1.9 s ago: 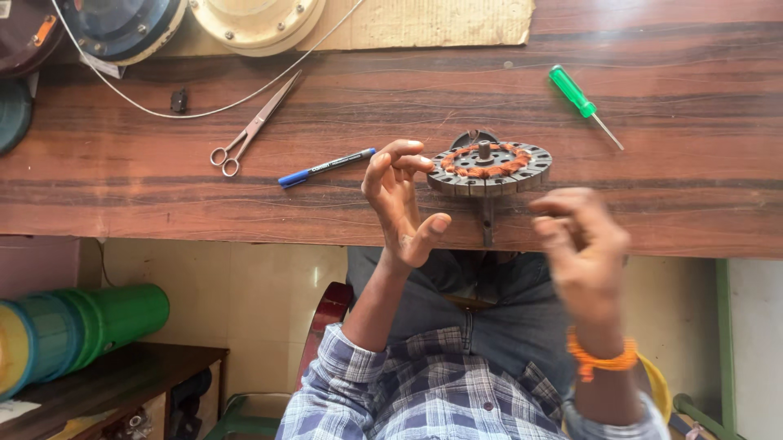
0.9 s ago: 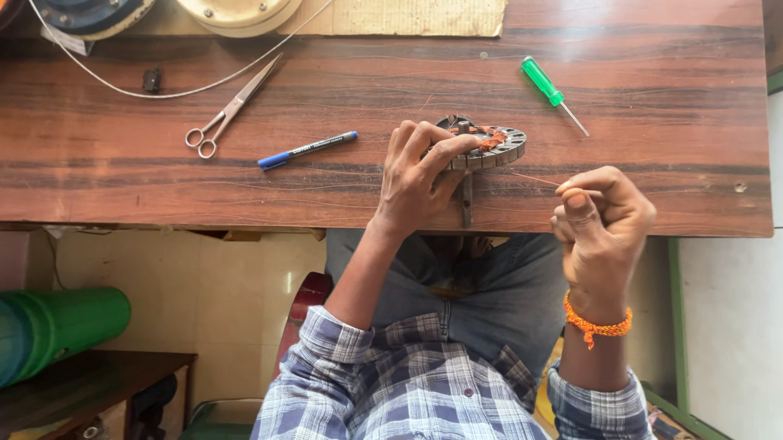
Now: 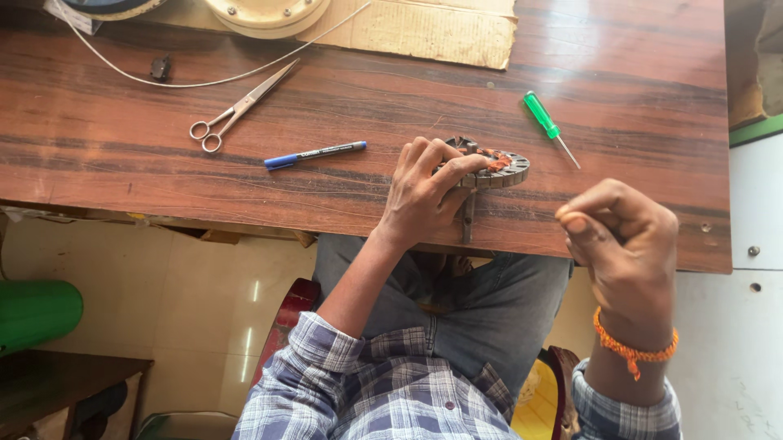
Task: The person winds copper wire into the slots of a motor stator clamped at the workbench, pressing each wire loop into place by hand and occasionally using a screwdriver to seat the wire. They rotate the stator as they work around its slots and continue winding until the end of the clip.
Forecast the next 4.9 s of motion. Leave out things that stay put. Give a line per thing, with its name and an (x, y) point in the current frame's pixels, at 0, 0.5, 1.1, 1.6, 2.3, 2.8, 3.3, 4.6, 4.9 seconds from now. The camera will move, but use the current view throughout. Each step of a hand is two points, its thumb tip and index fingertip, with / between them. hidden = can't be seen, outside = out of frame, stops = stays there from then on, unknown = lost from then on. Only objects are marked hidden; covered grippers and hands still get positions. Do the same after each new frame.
thin copper wire: (542, 208) (536, 178) (558, 190) (554, 200) (550, 156) (501, 88) (497, 176) (519, 186) (513, 152)
left hand: (468, 185)/(483, 160) (467, 187)/(483, 160) (470, 187)/(484, 161) (468, 186)/(484, 161) (470, 186)/(485, 161) (498, 157)/(491, 136) (474, 161)/(487, 154) (481, 190)/(488, 162) (483, 189)/(493, 161)
right hand: (569, 212)/(568, 214) (563, 171)/(558, 177) (583, 194)/(582, 194) (580, 208)/(579, 201) (575, 146)/(572, 141) (508, 53)/(508, 53) (511, 176)/(510, 173) (532, 184)/(537, 181) (521, 139)/(524, 138)

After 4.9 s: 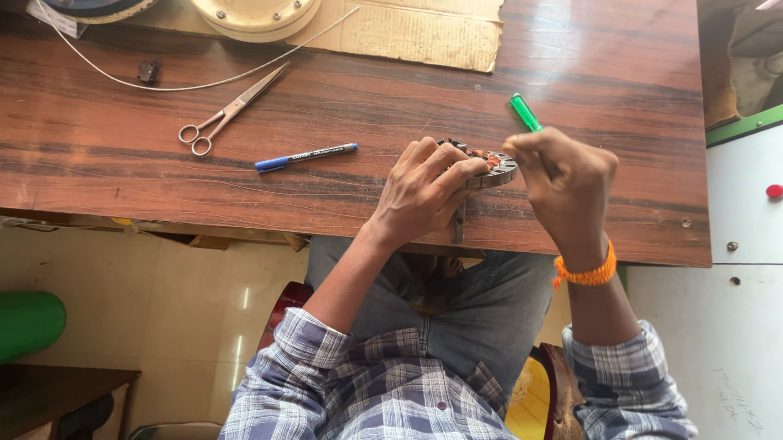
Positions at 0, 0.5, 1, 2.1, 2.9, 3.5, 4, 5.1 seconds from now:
thin copper wire: (503, 153) (481, 114) (471, 180) (510, 181) (482, 128) (471, 185) (459, 224) (513, 176)
left hand: (474, 190)/(483, 162) (485, 148)/(473, 94) (466, 157)/(480, 153) (465, 190)/(479, 151) (493, 154)/(492, 145) (463, 160)/(479, 151) (479, 195)/(488, 164) (473, 191)/(482, 157)
right hand: (510, 140)/(513, 138) (483, 105)/(488, 104) (478, 188)/(481, 184) (519, 174)/(529, 176) (482, 116)/(492, 114) (481, 198)/(483, 200) (466, 231)/(461, 228) (525, 166)/(529, 165)

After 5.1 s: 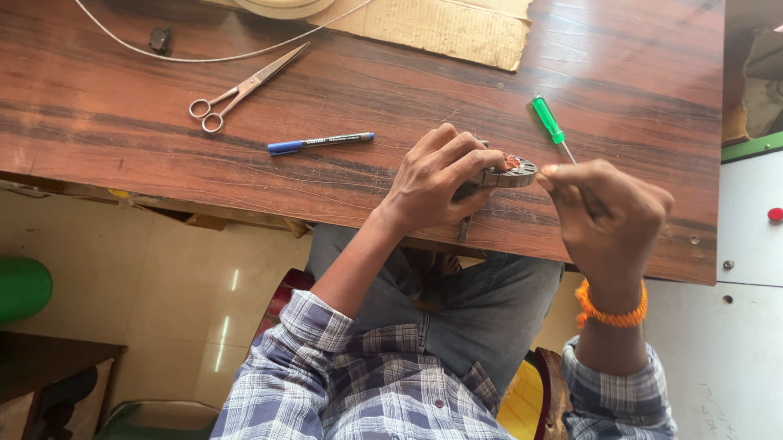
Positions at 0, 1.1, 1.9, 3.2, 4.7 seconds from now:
thin copper wire: (532, 178) (538, 131) (488, 173) (527, 205) (482, 188)
left hand: (487, 190)/(501, 156) (490, 190)/(500, 154) (481, 160)/(495, 151) (486, 188)/(498, 158) (477, 157)/(491, 153)
right hand: (546, 169)/(551, 168) (555, 117)/(553, 126) (496, 173)/(503, 167) (546, 210)/(550, 207) (489, 204)/(484, 199)

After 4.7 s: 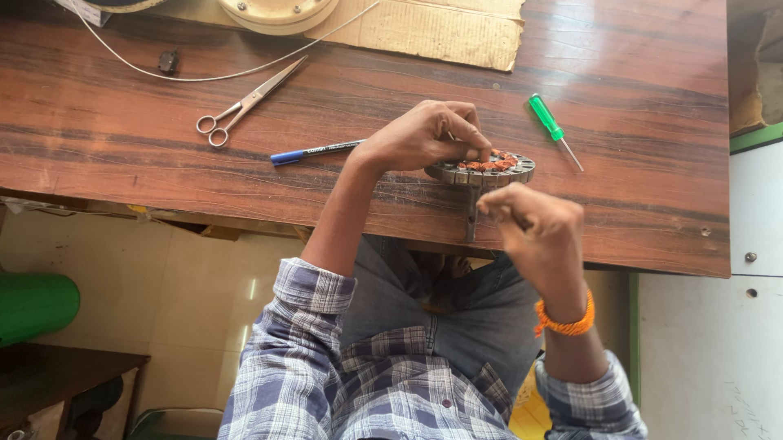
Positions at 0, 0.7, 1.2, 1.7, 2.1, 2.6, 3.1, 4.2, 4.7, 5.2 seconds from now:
thin copper wire: (482, 188) (519, 190) (506, 137) (501, 124) (489, 173) (480, 192) (531, 197) (524, 170) (485, 127) (484, 167)
left hand: (477, 158)/(491, 153) (484, 189)/(499, 156) (486, 189)/(506, 163) (499, 142)/(503, 133) (478, 157)/(495, 147) (487, 158)/(498, 148) (482, 188)/(494, 151) (478, 189)/(490, 152) (491, 143)/(479, 129) (482, 159)/(497, 148)
right hand: (490, 203)/(484, 199) (535, 188)/(536, 186) (512, 120)/(514, 120) (502, 110)/(505, 108) (495, 178)/(497, 170) (482, 206)/(479, 201) (552, 199)/(551, 200) (539, 159)/(542, 156) (491, 114)/(491, 112) (491, 175)/(498, 167)

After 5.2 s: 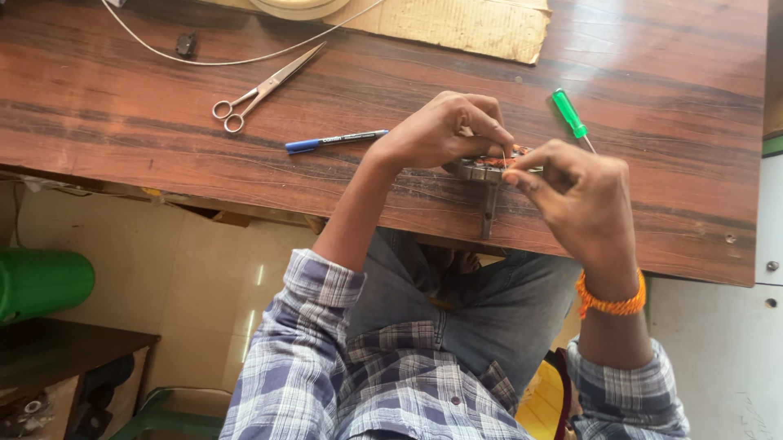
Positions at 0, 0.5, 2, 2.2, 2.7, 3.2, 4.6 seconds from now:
thin copper wire: (504, 163) (491, 200) (510, 129) (518, 130) (498, 180) (523, 203) (534, 154)
left hand: (502, 154)/(518, 143) (518, 162)/(525, 137) (525, 138)/(504, 93) (515, 143)/(515, 138) (501, 152)/(516, 140) (510, 189)/(529, 153) (514, 183)/(523, 153)
right hand: (511, 171)/(519, 163) (495, 209)/(493, 205) (511, 117)/(530, 117) (524, 120)/(537, 119) (502, 194)/(504, 188) (536, 209)/(536, 206) (545, 146)/(554, 145)

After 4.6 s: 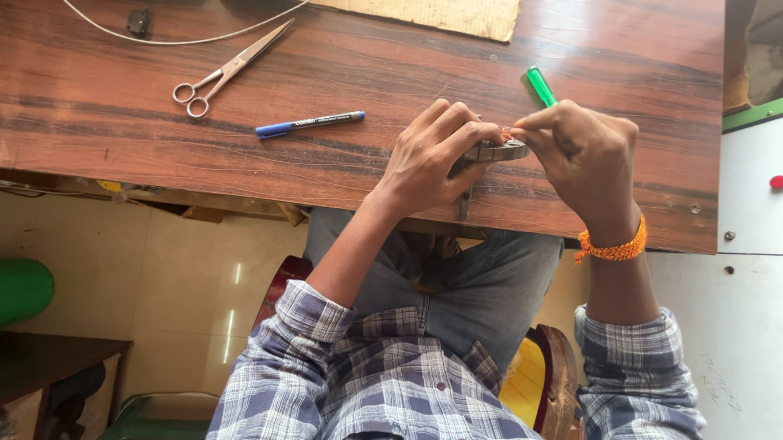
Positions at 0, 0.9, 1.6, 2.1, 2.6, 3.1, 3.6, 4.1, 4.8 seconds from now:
thin copper wire: (509, 133) (522, 167) (505, 104) (484, 166) (511, 186) (524, 137) (498, 103) (486, 159) (523, 173)
left hand: (490, 164)/(498, 132) (488, 163)/(497, 135) (506, 118)/(507, 112) (482, 134)/(496, 126) (487, 166)/(500, 134) (480, 165)/(493, 129) (497, 124)/(502, 121) (484, 136)/(498, 125) (475, 166)/(486, 128)
right hand: (519, 125)/(528, 123) (532, 163)/(548, 163) (506, 95)/(530, 91) (487, 178)/(491, 177) (526, 195)/(520, 191) (537, 124)/(536, 126) (501, 90)/(507, 88) (489, 171)/(491, 169) (544, 177)/(554, 181)

